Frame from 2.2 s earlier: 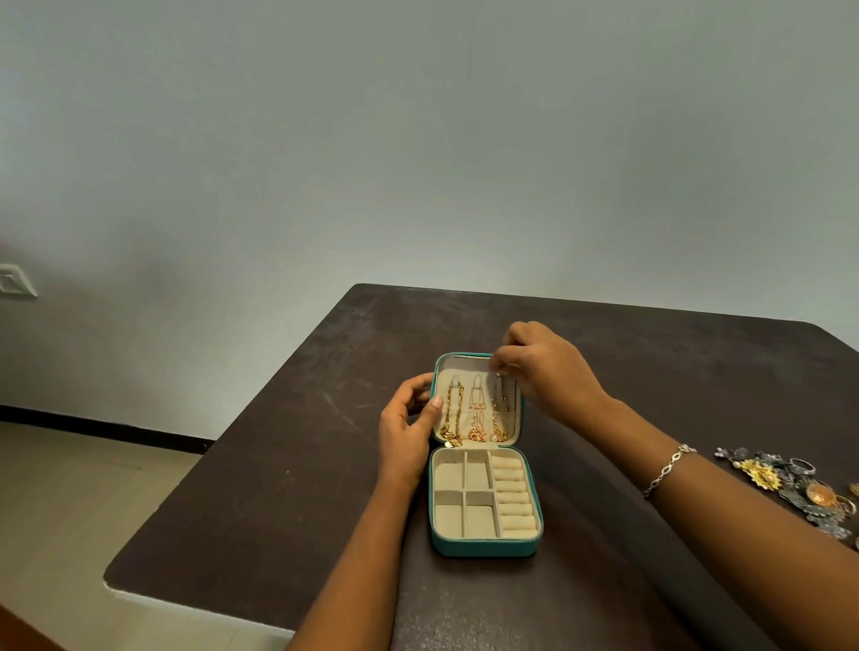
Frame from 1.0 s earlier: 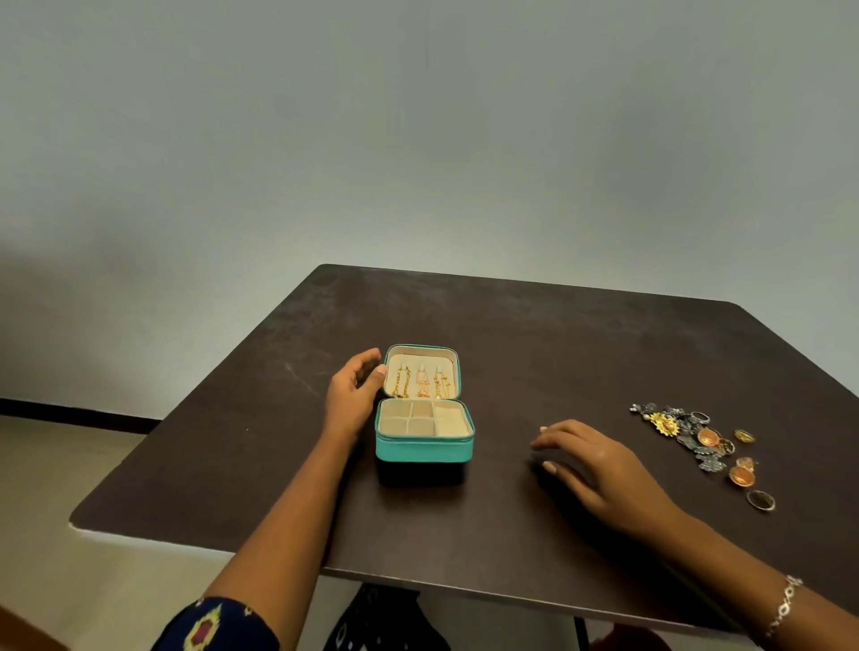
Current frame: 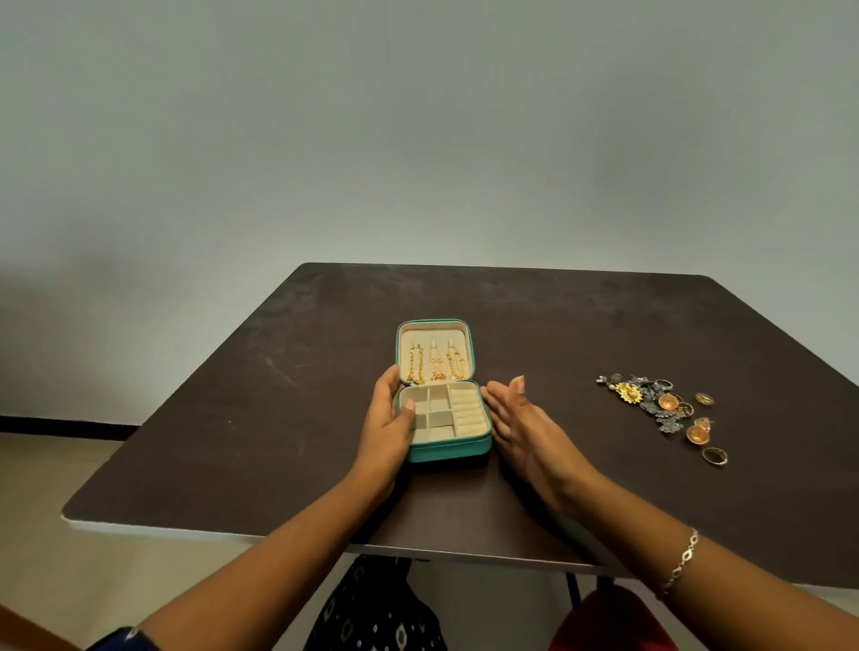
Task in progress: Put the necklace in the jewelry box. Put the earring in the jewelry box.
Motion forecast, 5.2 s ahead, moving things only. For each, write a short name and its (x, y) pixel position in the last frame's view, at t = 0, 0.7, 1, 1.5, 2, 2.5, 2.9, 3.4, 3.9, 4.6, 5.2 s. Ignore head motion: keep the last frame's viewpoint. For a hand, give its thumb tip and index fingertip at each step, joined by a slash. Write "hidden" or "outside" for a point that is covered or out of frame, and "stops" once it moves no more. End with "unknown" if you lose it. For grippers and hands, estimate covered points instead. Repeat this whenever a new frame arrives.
teal jewelry box: (440, 395) (501, 399) stops
gold ring: (714, 455) (714, 455) (713, 453) (711, 449) (722, 449) (545, 440) (517, 445) (511, 443) (539, 390) (524, 401) (524, 404)
left hand: (412, 400)/(405, 360) (520, 434)/(483, 373) (514, 440)/(487, 377) (503, 443)/(499, 386) (506, 447)/(514, 402) (519, 459)/(516, 451) (522, 454)/(511, 451) (500, 441)/(505, 439) (504, 442)/(501, 422) (498, 438)/(500, 411) (499, 439)/(500, 413)
right hand: (499, 385)/(467, 391) (543, 463)/(547, 402) (703, 445)/(694, 420) (713, 451)/(715, 441) (729, 444)/(718, 446) (548, 443)/(550, 444) (518, 449)/(522, 448) (515, 447)/(506, 436) (541, 394)/(538, 383) (527, 404)/(524, 392) (532, 388)/(524, 382)

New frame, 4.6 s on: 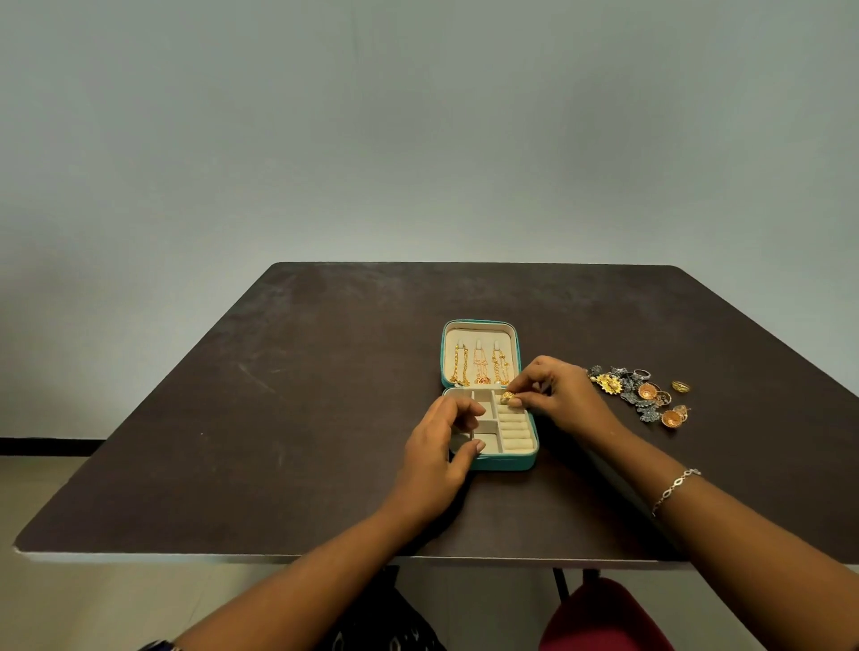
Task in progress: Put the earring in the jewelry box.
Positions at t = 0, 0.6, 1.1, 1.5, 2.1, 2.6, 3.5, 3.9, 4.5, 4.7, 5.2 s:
silver ring: (642, 375) (642, 375) (642, 375) (642, 375) (649, 374) (604, 363) (481, 433) (503, 403) (505, 410) stops
left hand: (483, 437)/(485, 410) (485, 438)/(485, 411) (481, 438)/(485, 414) (482, 440)/(489, 419) (480, 441)/(489, 420) (476, 434)/(489, 425) (473, 432)/(474, 436) (484, 434)/(482, 420) stops
right hand: (510, 400)/(506, 389) (514, 384)/(506, 378) (550, 395)/(544, 390) (655, 418)/(653, 415) (650, 374)/(644, 370) (608, 364)/(609, 365) (487, 432)/(488, 421) (510, 401)/(507, 395) (507, 404)/(506, 397) (507, 408)/(504, 402) (520, 402)/(509, 401)

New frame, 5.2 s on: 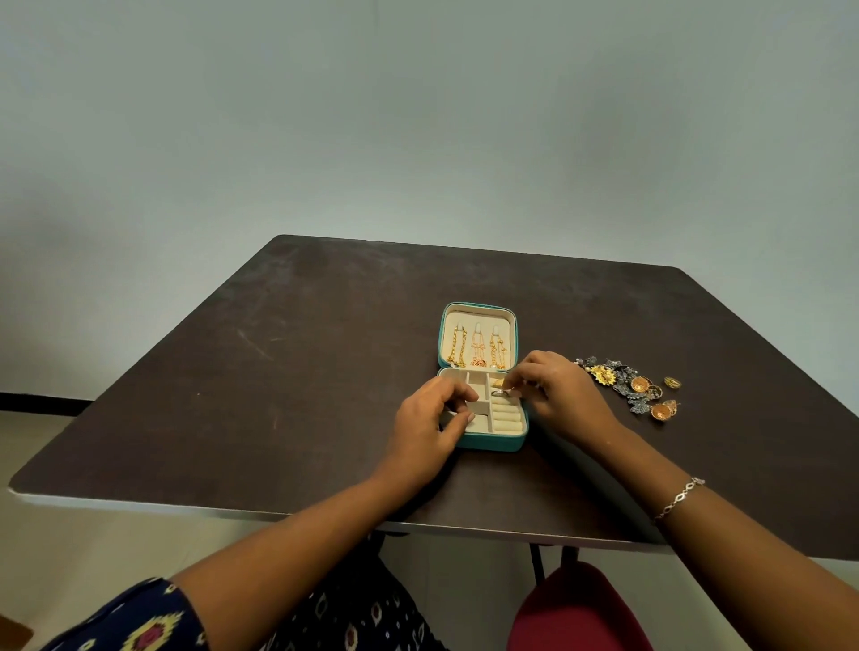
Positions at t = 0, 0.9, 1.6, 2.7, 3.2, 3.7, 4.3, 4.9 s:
gold ring: (655, 392) (655, 392) (655, 392) (647, 371) (609, 353) (484, 410) (480, 409) (514, 398)
left hand: (472, 409)/(478, 396) (468, 411)/(475, 400) (470, 411)/(481, 400) (470, 413)/(482, 403) (472, 411)/(482, 401) (476, 414)/(480, 409) (473, 409)/(470, 411) (478, 412)/(479, 398)
right hand: (515, 384)/(504, 383) (574, 399)/(573, 393) (654, 372)/(649, 371) (645, 374)/(641, 375) (601, 352)/(608, 360) (485, 408)/(482, 412) (479, 413)/(484, 404) (517, 396)/(515, 389)

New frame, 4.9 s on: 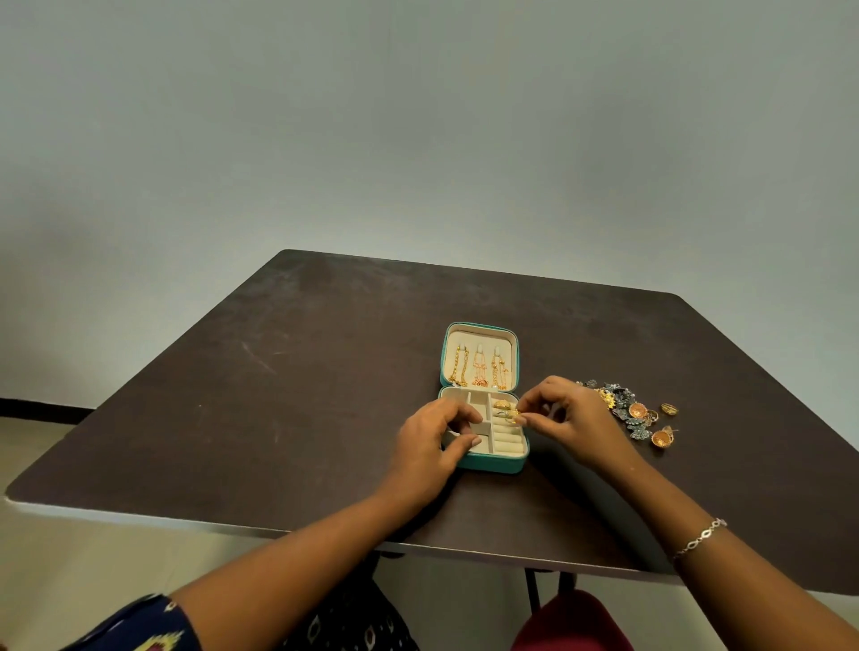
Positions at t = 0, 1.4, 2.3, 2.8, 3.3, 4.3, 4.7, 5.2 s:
gold ring: (668, 409) (668, 409) (557, 399) (483, 437) (484, 429) (506, 428) stops
right hand: (518, 417)/(516, 410) (672, 399)/(665, 393) (556, 399)/(555, 398) (485, 434)/(479, 434) (487, 432)/(485, 424) (518, 425)/(508, 422) (526, 418)/(516, 413) (653, 438)/(641, 426)

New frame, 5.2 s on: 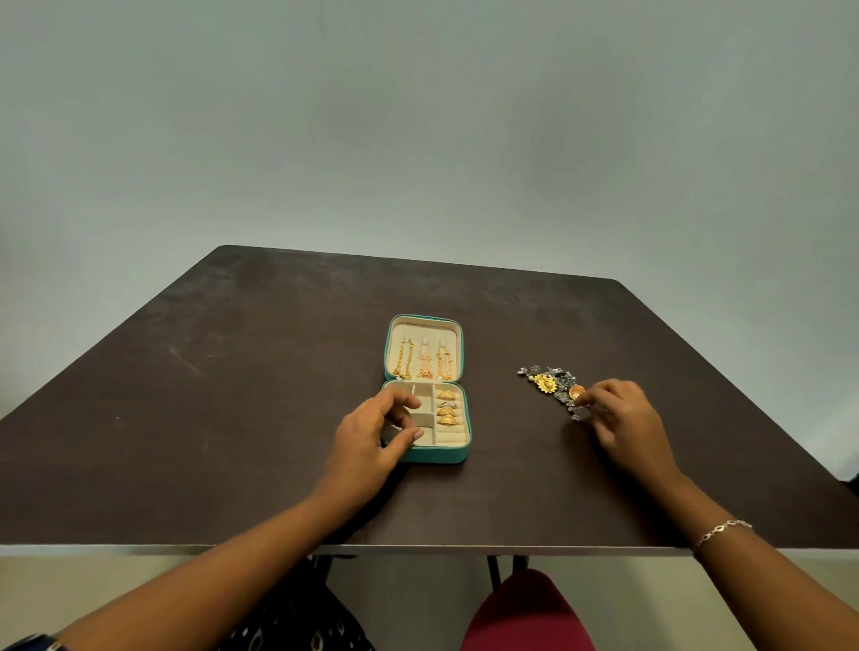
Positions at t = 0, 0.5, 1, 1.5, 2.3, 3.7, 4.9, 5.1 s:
gold ring: (587, 396) (586, 396) (585, 397) (588, 400) (489, 389) (429, 424) (448, 429) (446, 431)
left hand: (420, 429)/(422, 407) (420, 428)/(423, 406) (419, 426)/(425, 408) (418, 425)/(427, 408) (421, 430)/(429, 411) (421, 429)/(417, 428) (428, 431)/(429, 416) (428, 430)/(430, 415)
right hand: (592, 417)/(580, 407) (599, 409)/(575, 389) (594, 398)/(595, 387) (585, 403)/(594, 400) (487, 398)/(488, 393) (431, 428)/(426, 419) (467, 433)/(455, 425) (463, 431)/(452, 418)

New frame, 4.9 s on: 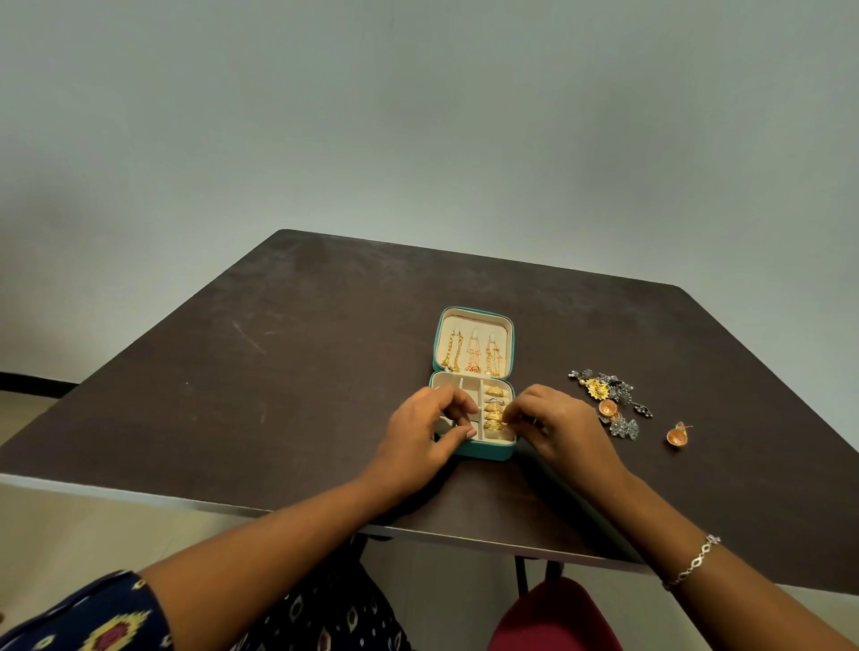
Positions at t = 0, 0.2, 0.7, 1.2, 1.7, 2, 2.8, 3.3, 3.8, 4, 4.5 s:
gold ring: (497, 425) (494, 427) (493, 432) (485, 430) (475, 428) (478, 426) (499, 421) stops
left hand: (476, 425)/(478, 411) (476, 425)/(478, 410) (475, 423)/(479, 411) (477, 427)/(483, 417) (468, 425)/(466, 426) (471, 426)/(469, 427) (478, 430)/(475, 426) stops
right hand: (514, 432)/(503, 422) (510, 429)/(500, 415) (496, 430)/(485, 420) (488, 425)/(488, 432) (476, 431)/(477, 427) (485, 426)/(476, 417) (503, 422)/(499, 414) (516, 432)/(497, 424) (532, 412)/(499, 402) (529, 412)/(506, 392) (524, 421)/(500, 392)

